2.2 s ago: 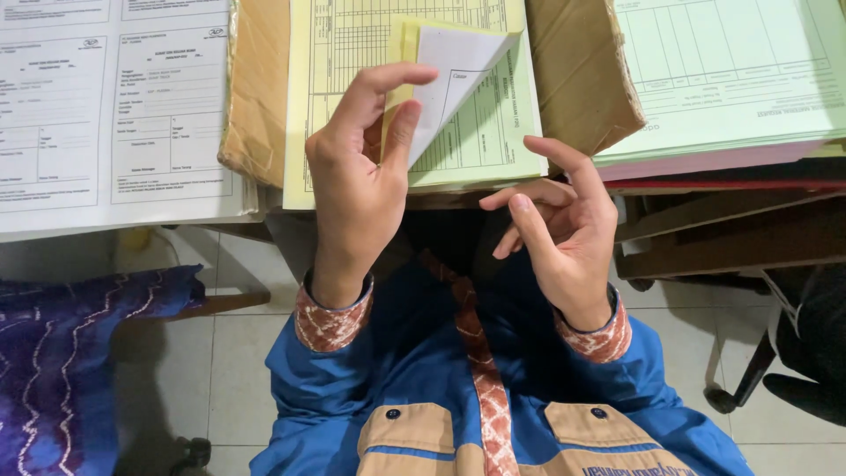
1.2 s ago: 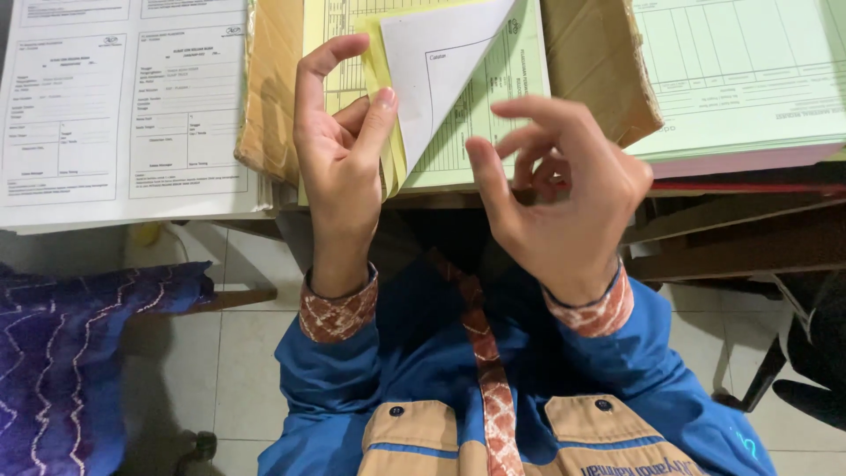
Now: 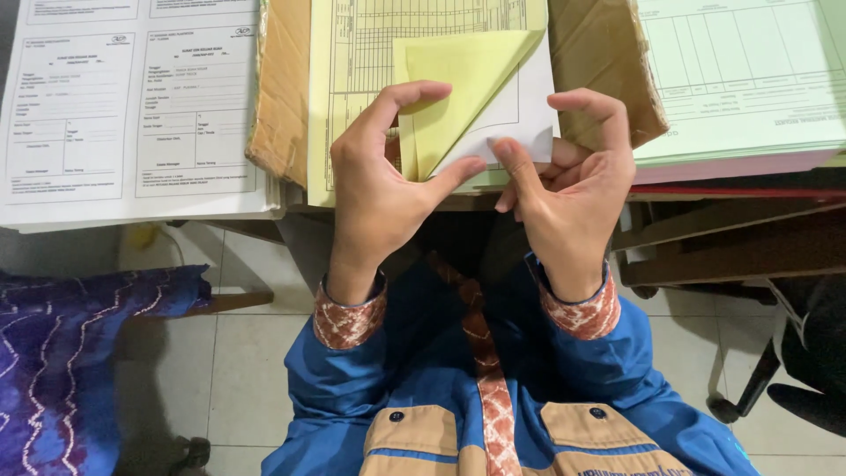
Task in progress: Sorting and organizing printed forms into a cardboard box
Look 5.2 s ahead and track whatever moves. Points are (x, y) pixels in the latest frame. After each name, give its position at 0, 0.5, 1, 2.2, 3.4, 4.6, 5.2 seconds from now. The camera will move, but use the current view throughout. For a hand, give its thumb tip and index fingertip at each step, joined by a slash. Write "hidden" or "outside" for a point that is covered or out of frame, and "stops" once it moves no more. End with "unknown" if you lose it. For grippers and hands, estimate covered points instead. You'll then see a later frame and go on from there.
bunch of yellow and white forms: (423, 66) (420, 64) (414, 67) (414, 75) (411, 69) (414, 63) (399, 59)
left hand: (488, 157)/(442, 95) (482, 156)/(435, 89) (436, 114)/(434, 119) (446, 124)/(438, 126) (449, 124)/(434, 121) (443, 116)/(416, 84) (435, 102)/(434, 95)
right hand: (496, 135)/(550, 114) (510, 134)/(553, 125) (520, 174)/(525, 168) (426, 143)/(486, 85) (487, 112)/(493, 113) (544, 147)/(539, 128) (494, 153)/(484, 152)

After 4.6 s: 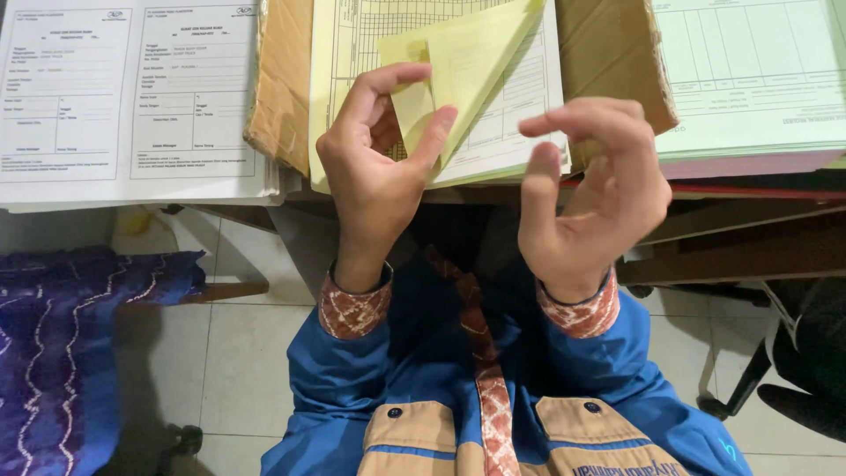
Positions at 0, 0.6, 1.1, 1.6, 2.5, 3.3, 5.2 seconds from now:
bunch of yellow and white forms: (423, 53) (409, 49) (433, 80) (428, 96) (428, 87) (429, 79) hidden
left hand: (451, 109)/(425, 75) (444, 93)/(442, 86) (515, 187)/(515, 171) (486, 187)/(474, 182) (496, 225)/(480, 160) (388, 154)/(376, 120) unknown
right hand: (554, 142)/(551, 122) (502, 148)/(492, 146) (546, 177)/(578, 115) (558, 183)/(560, 157) (534, 178)/(577, 171) (538, 174)/(544, 162) (663, 208)/(672, 152)

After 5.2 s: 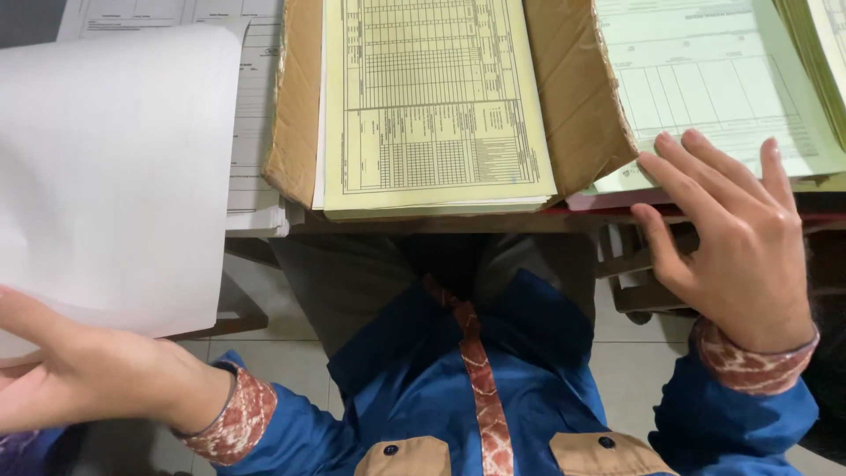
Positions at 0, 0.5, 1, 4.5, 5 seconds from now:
bunch of yellow and white forms: hidden hidden (114, 192) (76, 187) (90, 186)
green material request form: (701, 73) (694, 84) (778, 57) hidden hidden
right hand: (642, 205)/(644, 154) (719, 134)/(724, 128) (795, 81)/(774, 60) unknown

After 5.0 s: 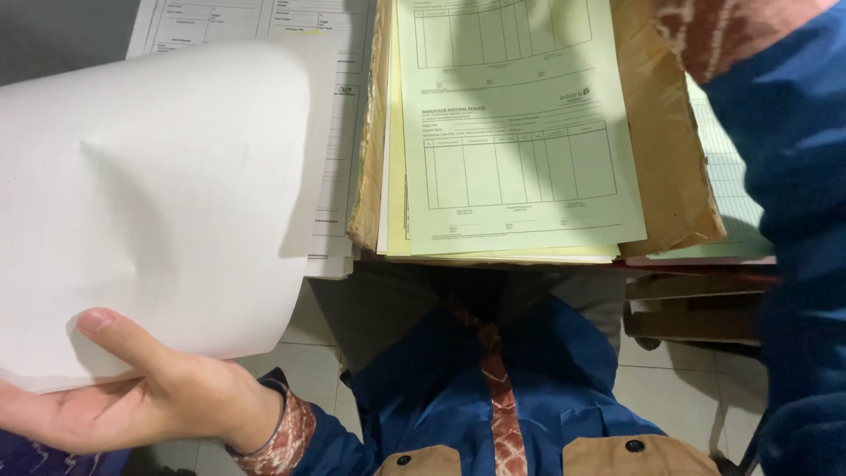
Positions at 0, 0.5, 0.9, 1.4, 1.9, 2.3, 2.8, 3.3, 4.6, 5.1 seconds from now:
bunch of yellow and white forms: (145, 212) (191, 195) (174, 198) (171, 193) (198, 214) (184, 223) (181, 230) (125, 256) (454, 176) (460, 174)
left hand: (80, 317)/outside (107, 310)/(31, 341) (103, 315)/(14, 361) (105, 288)/(36, 356) (227, 210)/(143, 238) (147, 264)/(42, 331) (114, 303)/(10, 389) (289, 310)/(284, 247) (470, 309)/(439, 293) (428, 295)/(397, 260)

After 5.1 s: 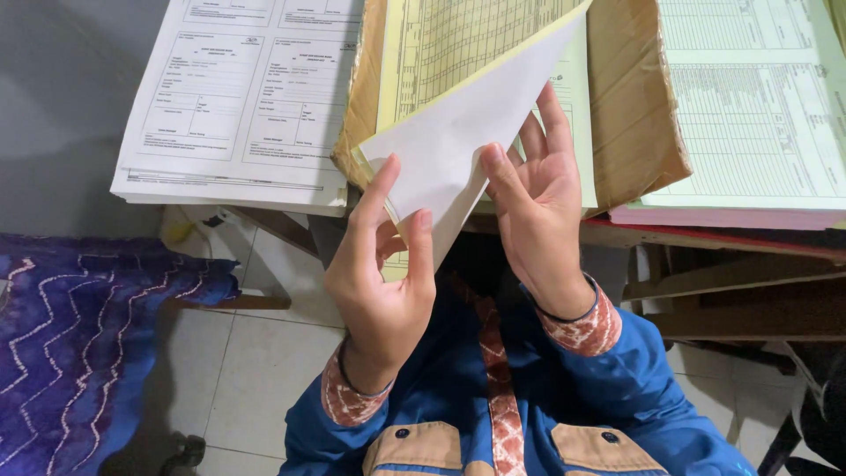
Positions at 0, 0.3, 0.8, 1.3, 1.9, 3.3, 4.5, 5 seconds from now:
bunch of yellow and white forms: (456, 106) (454, 102) (459, 109) (375, 101) (249, 127) (181, 156) (351, 110) (365, 106)
white form with printed table: hidden hidden (481, 180) (512, 144) (493, 142) (520, 80) stops
left hand: (420, 211)/(392, 174) (411, 205)/(389, 166) (461, 247)/(441, 234) (368, 191)/(344, 168) (271, 193)/(238, 182) (144, 216)/(16, 266) (328, 178)/(268, 130) (336, 166)/(352, 149)
right hand: (490, 150)/(540, 80) (485, 155)/(529, 82) (544, 149)/(533, 89) (605, 133)/(571, 157) (591, 146)/(611, 72) (485, 202)/(490, 167) (462, 146)/(472, 69) (454, 163)/(466, 89)

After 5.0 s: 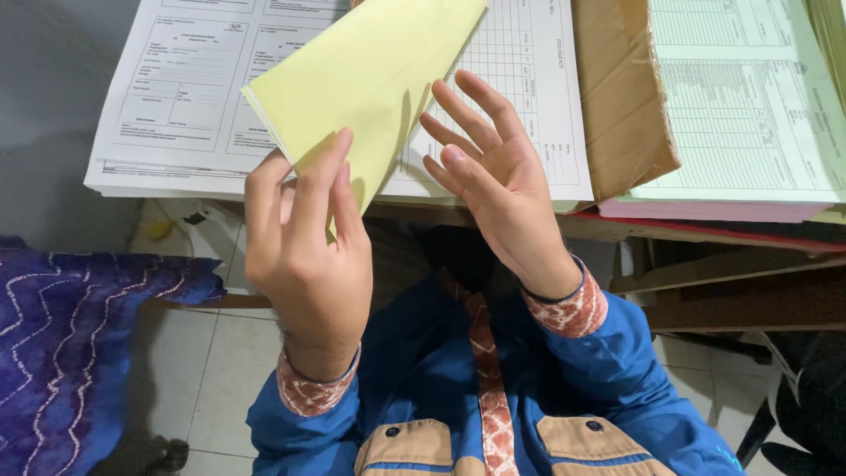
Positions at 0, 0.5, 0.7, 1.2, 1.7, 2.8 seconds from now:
bunch of yellow and white forms: (360, 93) (372, 91) (366, 91) (372, 92) (429, 93) (453, 114)
left hand: (329, 155)/(346, 138) (333, 157)/(310, 118) (331, 156)/(319, 130) (334, 181)/(330, 143) (403, 194)/(413, 197) (412, 189)/(406, 195)
right hand: (450, 152)/(461, 78) (453, 157)/(467, 83) (451, 161)/(465, 87) (452, 163)/(466, 87) (505, 143)/(486, 98) (554, 178)/(514, 182)

